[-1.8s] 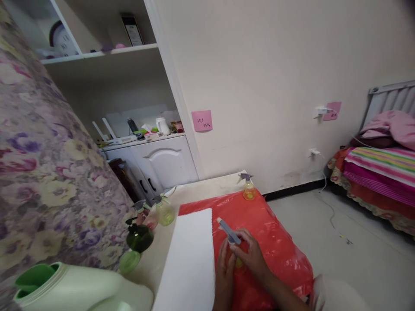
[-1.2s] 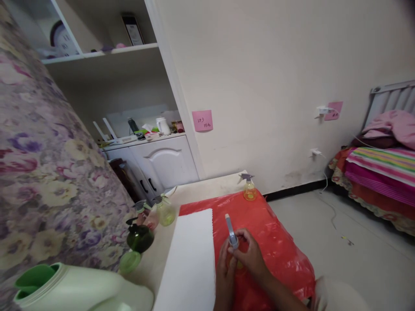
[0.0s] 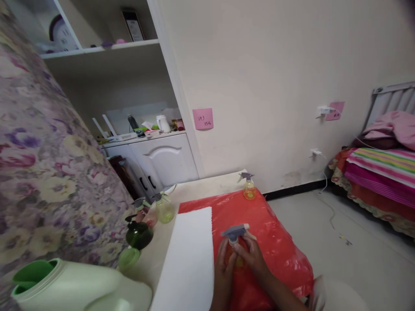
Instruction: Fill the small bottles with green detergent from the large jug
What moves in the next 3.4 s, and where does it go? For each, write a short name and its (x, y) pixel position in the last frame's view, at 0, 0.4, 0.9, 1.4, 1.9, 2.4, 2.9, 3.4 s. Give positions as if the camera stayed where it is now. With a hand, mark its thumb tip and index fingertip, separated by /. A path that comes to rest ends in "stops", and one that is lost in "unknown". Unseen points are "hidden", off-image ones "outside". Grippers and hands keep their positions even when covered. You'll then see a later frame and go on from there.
left hand: (234, 251)/(228, 238) (235, 252)/(230, 238) (235, 253)/(231, 237) (234, 252)/(230, 237) (236, 254)/(229, 237) (235, 255)/(229, 237) (239, 256)/(230, 235) (241, 261)/(227, 236)
right hand: (234, 243)/(231, 233) (234, 244)/(232, 234) (235, 247)/(230, 231) (232, 247)/(229, 233) (232, 244)/(228, 235) (231, 246)/(224, 234) (234, 252)/(230, 227) (241, 271)/(230, 238)

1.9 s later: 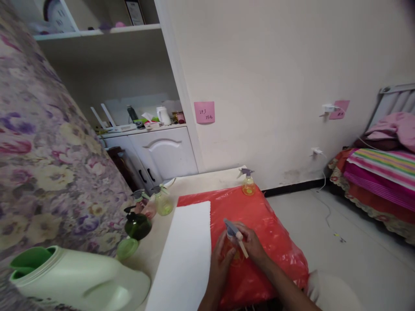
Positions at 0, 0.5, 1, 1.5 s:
left hand: (233, 248)/(227, 231) (232, 249)/(227, 231) (236, 250)/(228, 229) (239, 255)/(225, 231)
right hand: (230, 238)/(226, 230) (229, 240)/(223, 228) (232, 246)/(228, 222) (238, 265)/(228, 232)

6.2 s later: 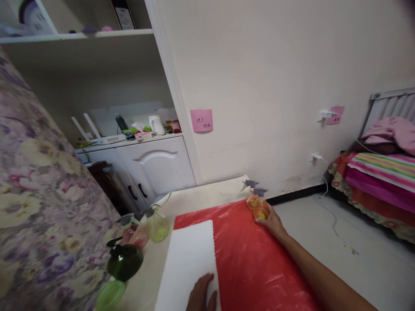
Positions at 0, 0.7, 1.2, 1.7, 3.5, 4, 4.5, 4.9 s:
yellow translucent spray bottle: (158, 227) (158, 227) (158, 227) (158, 227) (154, 239) (155, 236) (187, 273) outside
grey spray head with green trigger: (150, 212) (150, 212) (150, 212) (150, 212) (144, 220) (148, 218) (178, 233) (216, 286)
right hand: (257, 219)/(264, 201) (278, 236)/(273, 221) (303, 280)/(289, 257) outside/(312, 297) (151, 253)/(163, 226) (150, 248)/(159, 227) (185, 291)/(190, 250) outside/(227, 296)

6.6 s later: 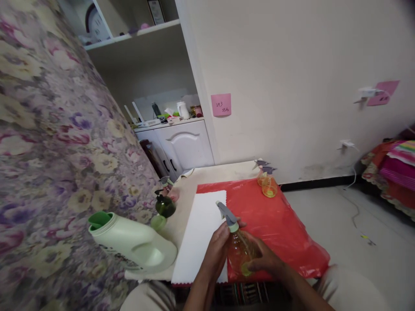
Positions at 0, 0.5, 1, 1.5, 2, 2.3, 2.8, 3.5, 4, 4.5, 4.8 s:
yellow translucent spray bottle: (242, 255) (243, 251) (243, 247) (242, 241) (243, 235) (241, 234) stops
grey spray head with green trigger: (228, 215) (226, 213) (222, 208) (209, 206) (205, 195) (215, 195) (253, 201) (272, 218) (271, 234) (272, 228) (271, 229)
left hand: (230, 227)/(239, 220) (237, 224)/(241, 216) (233, 219)/(234, 212) (223, 214)/(221, 209) (219, 204)/(215, 197) (226, 204)/(222, 196) (249, 207)/(250, 198) (262, 207)/(268, 198) (224, 234)/(225, 228) (232, 248)/(230, 230) (237, 249)/(231, 226)
right hand: (251, 272)/(233, 232) (252, 269)/(235, 228) (252, 270)/(235, 228) (245, 261)/(240, 224) (242, 250)/(242, 221) (240, 248)/(243, 220) (273, 216)/(266, 206) (270, 217)/(270, 215) (268, 234)/(268, 231) (271, 238)/(271, 228) (263, 242)/(262, 229)

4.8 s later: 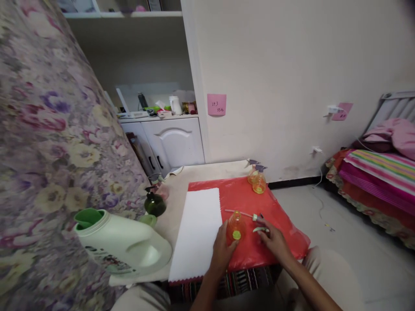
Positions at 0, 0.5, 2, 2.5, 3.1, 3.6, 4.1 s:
large pale green detergent jug: (124, 246) (124, 246) (113, 257) (98, 258) (270, 236) (296, 222) (290, 220)
right hand: (259, 232)/(257, 221) (250, 241)/(248, 228) (119, 269)/(124, 254) (98, 280)/(115, 248) (283, 238)/(278, 227) (298, 212)/(295, 212) (290, 216)/(276, 199)

